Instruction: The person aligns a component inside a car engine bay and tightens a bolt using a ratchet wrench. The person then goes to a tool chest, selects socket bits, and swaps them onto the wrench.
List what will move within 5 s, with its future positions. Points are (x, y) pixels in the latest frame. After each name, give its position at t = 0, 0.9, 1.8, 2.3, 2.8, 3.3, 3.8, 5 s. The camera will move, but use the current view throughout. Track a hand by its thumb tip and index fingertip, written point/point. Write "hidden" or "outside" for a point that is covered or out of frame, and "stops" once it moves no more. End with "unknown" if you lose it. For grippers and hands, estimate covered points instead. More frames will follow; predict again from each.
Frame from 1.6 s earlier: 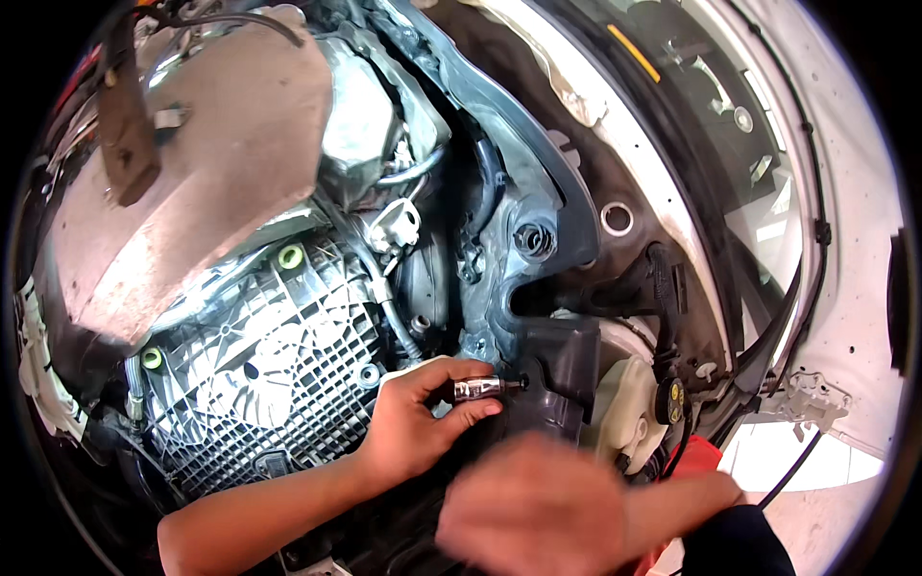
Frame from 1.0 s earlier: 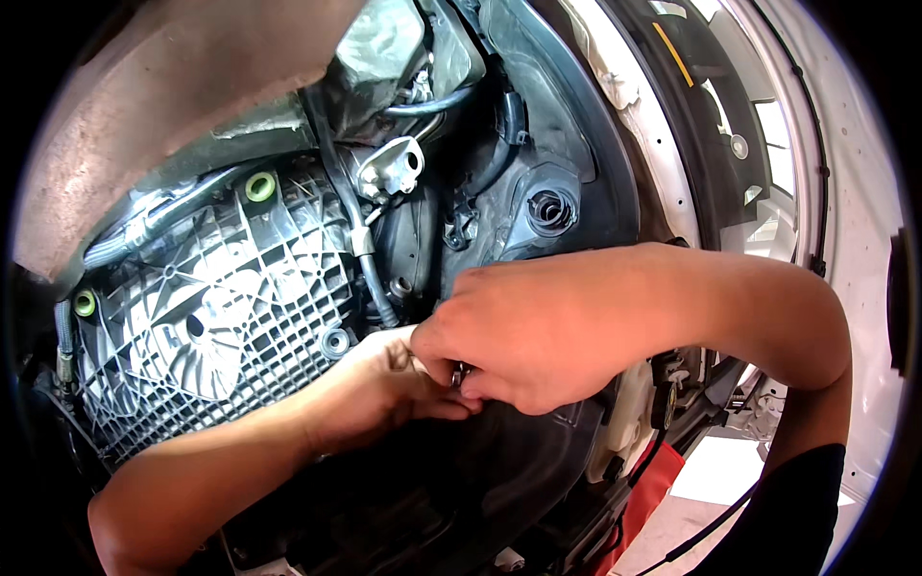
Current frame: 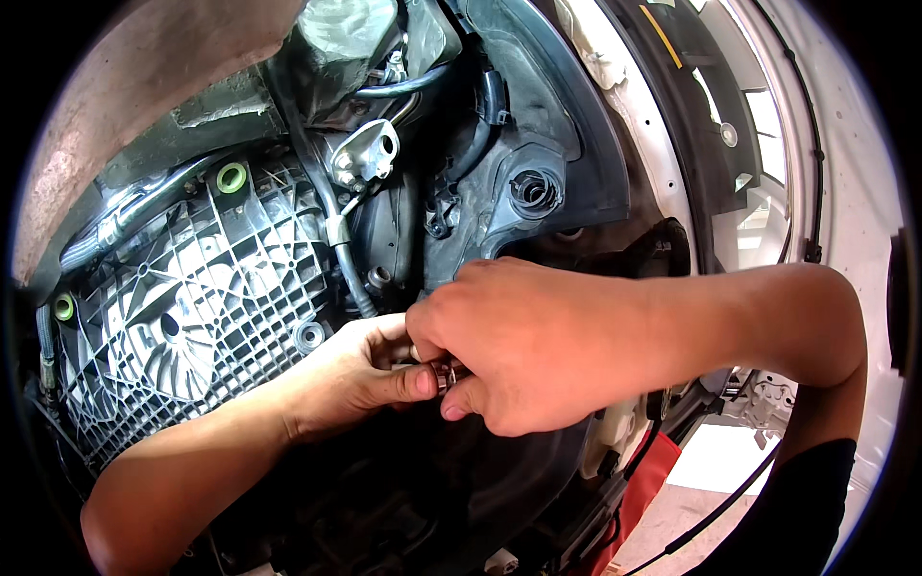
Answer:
chrome socket bit: (447, 377) (452, 368) (450, 363) (448, 360) (406, 300) (416, 310) hidden (415, 302)
left hand: (439, 382)/(456, 343) (456, 387)/(458, 336) (463, 392)/(463, 325) (440, 372)/(473, 357) (471, 436)/(406, 443) (466, 410)/(434, 427) (464, 410)/(435, 426) (435, 353)/(397, 309)
right hand: (463, 398)/(464, 370) (466, 408)/(459, 399) (492, 402)/(462, 383) (467, 391)/(457, 381) (418, 330)/(409, 303) (429, 332)/(411, 307) (420, 320)/(421, 302) (419, 325)/(421, 300)

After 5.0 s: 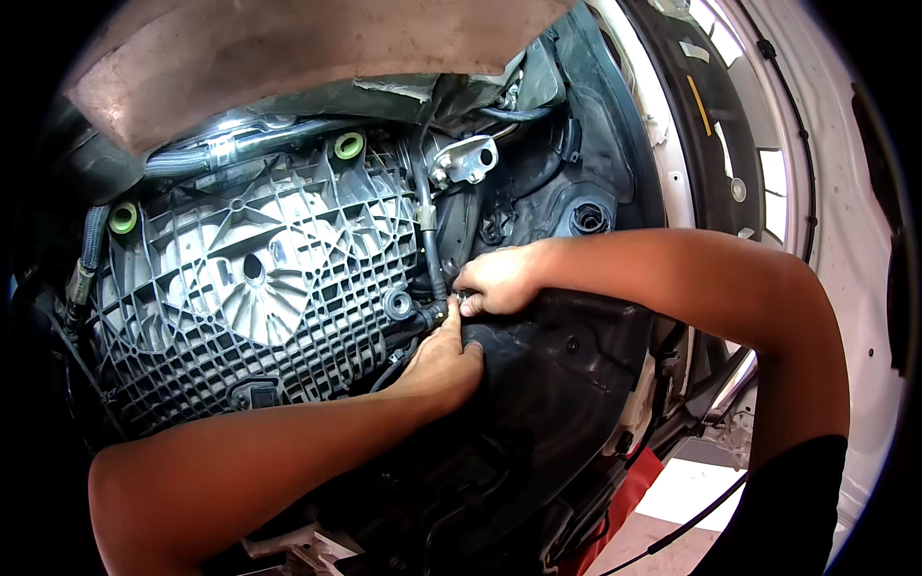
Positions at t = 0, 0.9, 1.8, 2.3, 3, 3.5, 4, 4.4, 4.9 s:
chrome socket bit: (460, 297) (460, 292) (459, 287) (458, 295) (458, 291) (452, 268) (662, 289) hidden hidden
left hand: (480, 341)/(443, 299) (475, 338)/(439, 291) (476, 338)/(444, 289) (473, 340)/(437, 295) (473, 338)/(440, 291) (476, 333)/(437, 294) (507, 424)/(486, 371) unknown
right hand: (463, 316)/(462, 296) (456, 311)/(475, 296) (454, 308)/(467, 300) (460, 323)/(485, 295) (458, 321)/(475, 297) (454, 299)/(468, 278) (643, 341)/(649, 270) unknown

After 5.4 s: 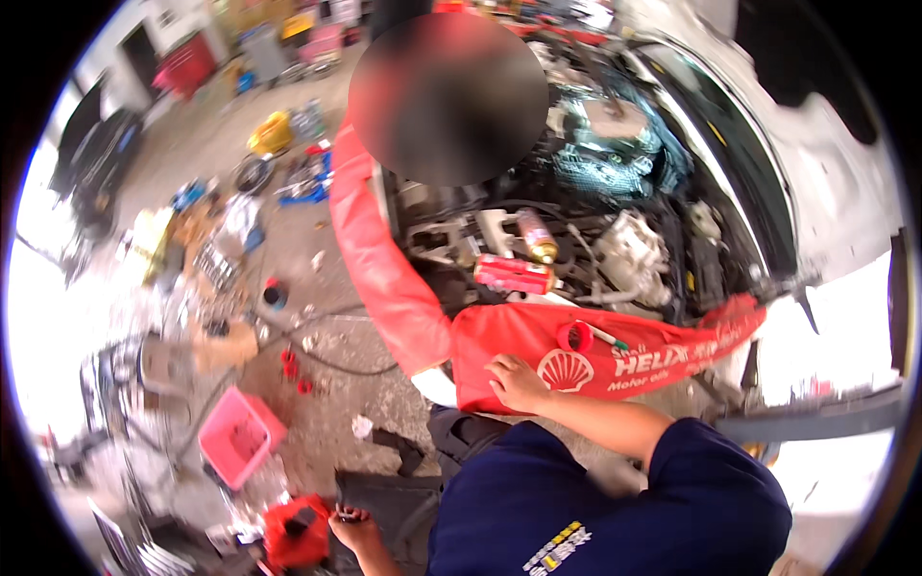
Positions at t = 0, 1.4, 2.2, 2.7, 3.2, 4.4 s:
chrome socket bit: (350, 517) (225, 315) hidden hidden hidden hidden
ratchet wrench with dark grip: (397, 68) (397, 68) (394, 80) (393, 88) (414, 95) (236, 155)
left hand: (332, 506)/(336, 504) (219, 302)/(223, 305) (249, 208)/(250, 210) (250, 181)/(252, 183) (244, 172)/(247, 177) (240, 165)/(262, 171)
right hand: (492, 383)/(488, 367) (364, 216)/(367, 205) (421, 75)/(424, 86) (437, 82)/(426, 88) (437, 84)/(431, 85) (246, 165)/(245, 177)

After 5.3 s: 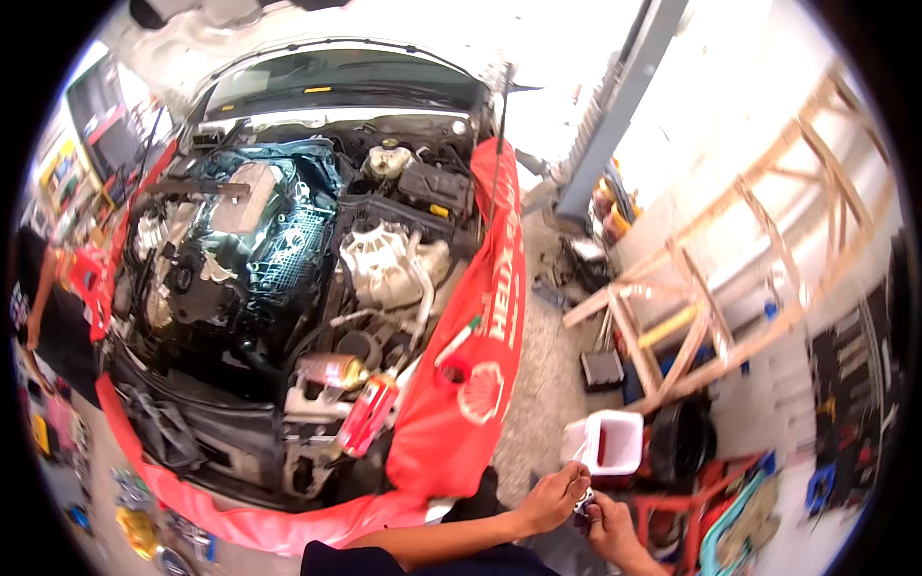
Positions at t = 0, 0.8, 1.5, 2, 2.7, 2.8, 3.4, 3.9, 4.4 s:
ratchet wrench with dark grip: (585, 508) (371, 85) (303, 155) (314, 157) (319, 154) (319, 154) (305, 166) (353, 161) (338, 167)
left hand: (586, 479)/(584, 474) (371, 184)/(347, 171) (347, 198)/(333, 199) (347, 194)/(332, 195) (348, 193)/(331, 191) (348, 193)/(330, 190) (347, 191)/(335, 195) (354, 197)/(340, 181) (352, 196)/(337, 184)
right hand: (587, 502)/(584, 505) (392, 142)/(386, 142) (296, 144)/(287, 143) (294, 142)/(285, 143) (281, 139)/(276, 141) (280, 140)/(276, 142) (280, 149)/(278, 150) (331, 161)/(316, 144) (323, 163)/(326, 159)

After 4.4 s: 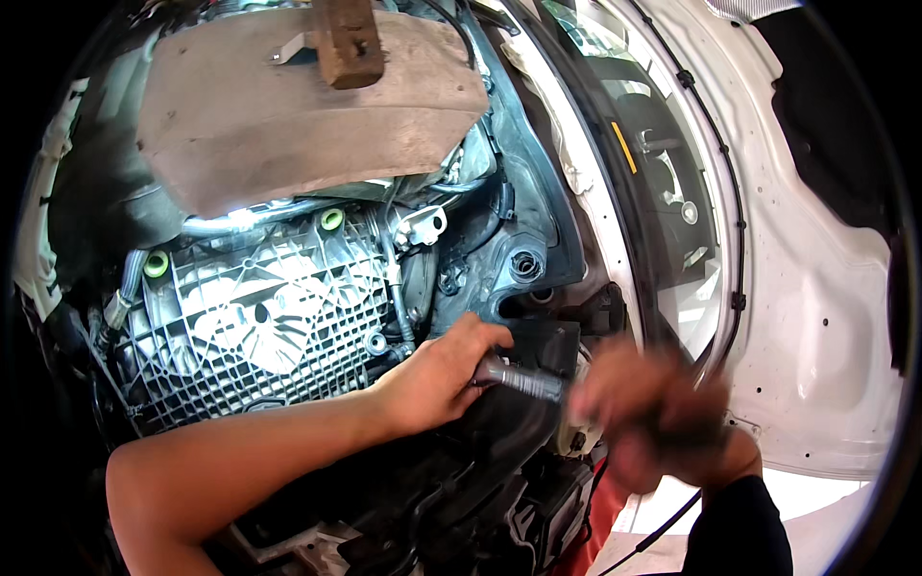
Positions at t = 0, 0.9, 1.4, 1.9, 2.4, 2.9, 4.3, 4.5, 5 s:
ratchet wrench with dark grip: (576, 395) (573, 388) (528, 442) (527, 457) (551, 427) (571, 323) (564, 262) (553, 451) (564, 370)
left hand: (480, 384)/(495, 334) (486, 373)/(491, 332) (492, 380)/(490, 335) (489, 377)/(495, 333) (500, 382)/(493, 333) (511, 376)/(499, 330) (494, 371)/(479, 321) (478, 368)/(506, 328) (502, 375)/(490, 327)
right hand: (596, 375)/(599, 361) (576, 387)/(567, 396) (547, 499)/(552, 484) (538, 514)/(550, 509) (582, 434)/(573, 428) (594, 269)/(588, 276) (601, 215)/(580, 234) (573, 505)/(576, 477) (587, 332)/(577, 340)

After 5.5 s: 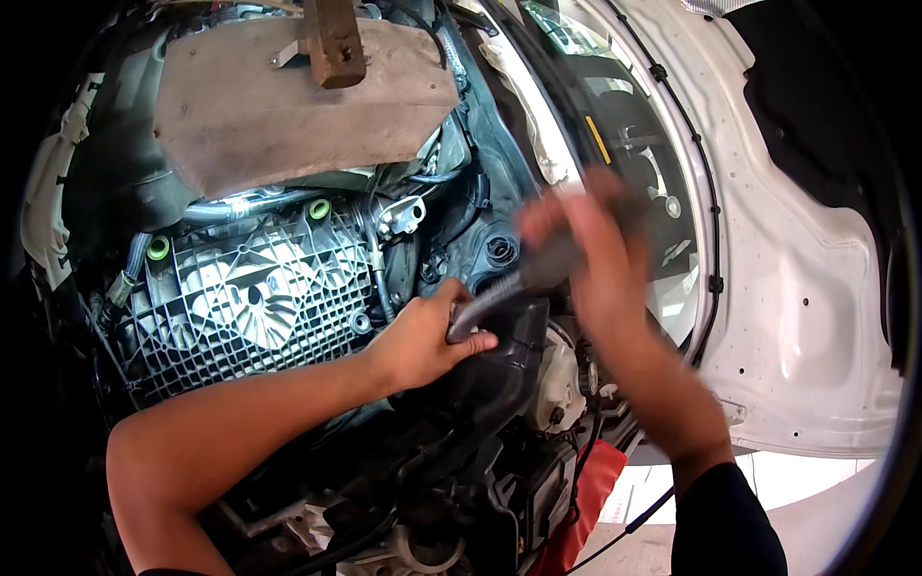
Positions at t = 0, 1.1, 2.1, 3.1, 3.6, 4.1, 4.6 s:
ratchet wrench with dark grip: (540, 269) (525, 224) (506, 422) (489, 280) (488, 291) (492, 301) (480, 311)
left hand: (485, 340)/(462, 307) (485, 340)/(454, 305) (467, 347)/(484, 296) (412, 340)/(414, 310) (409, 345)/(411, 315) (408, 341)/(410, 319) (402, 333)/(403, 327)
right hand: (549, 212)/(534, 225) (547, 160)/(531, 183) (477, 491)/(529, 470) (515, 282)/(518, 251) (521, 299)/(515, 260) (529, 314)/(524, 273) (513, 321)/(504, 283)

